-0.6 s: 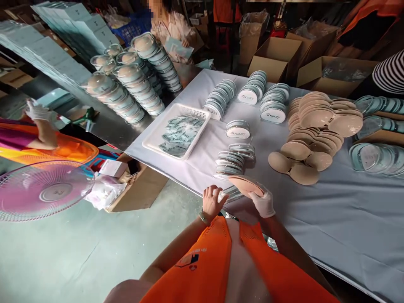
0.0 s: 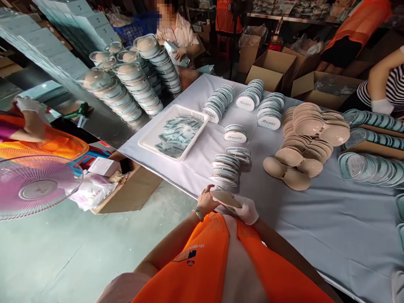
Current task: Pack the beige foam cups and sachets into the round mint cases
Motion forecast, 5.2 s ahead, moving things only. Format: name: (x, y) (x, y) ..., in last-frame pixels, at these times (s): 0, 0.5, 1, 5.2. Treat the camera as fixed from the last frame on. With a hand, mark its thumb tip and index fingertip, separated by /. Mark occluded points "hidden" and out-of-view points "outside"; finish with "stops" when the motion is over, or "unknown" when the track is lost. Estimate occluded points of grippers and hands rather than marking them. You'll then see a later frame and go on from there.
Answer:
beige foam cup pair: (231, 196) (223, 200) hidden hidden
left hand: (222, 200)/(221, 195) (218, 206)/(215, 198) (208, 198)/(210, 191) (231, 167)/(234, 163)

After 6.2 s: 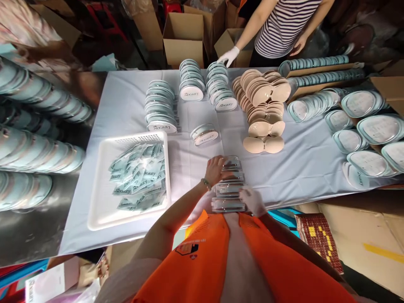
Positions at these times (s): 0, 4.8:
row of round mint cases: (228, 184) (164, 102)
left hand: (230, 176)/(226, 163) (189, 127)/(181, 112)
right hand: (241, 191)/(241, 194) (147, 89)/(156, 91)

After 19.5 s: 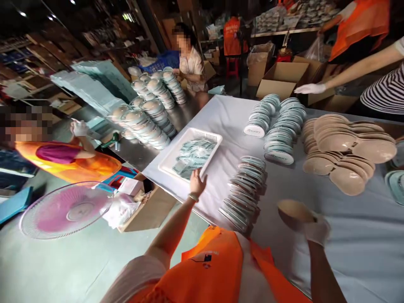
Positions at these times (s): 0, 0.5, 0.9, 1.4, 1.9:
beige foam cup pair: (297, 215) (285, 222) (287, 190) (259, 203) (245, 205)
mint sachet: hidden (176, 162) (246, 209) hidden hidden
left hand: (208, 176)/(203, 168) (183, 163)/(183, 163) (246, 203)/(242, 198) (234, 203)/(240, 194) (234, 222)/(231, 215)
right hand: (308, 216)/(307, 214) (294, 221)/(288, 214) (265, 193)/(257, 190) (256, 209)/(262, 200) (239, 211)/(242, 206)

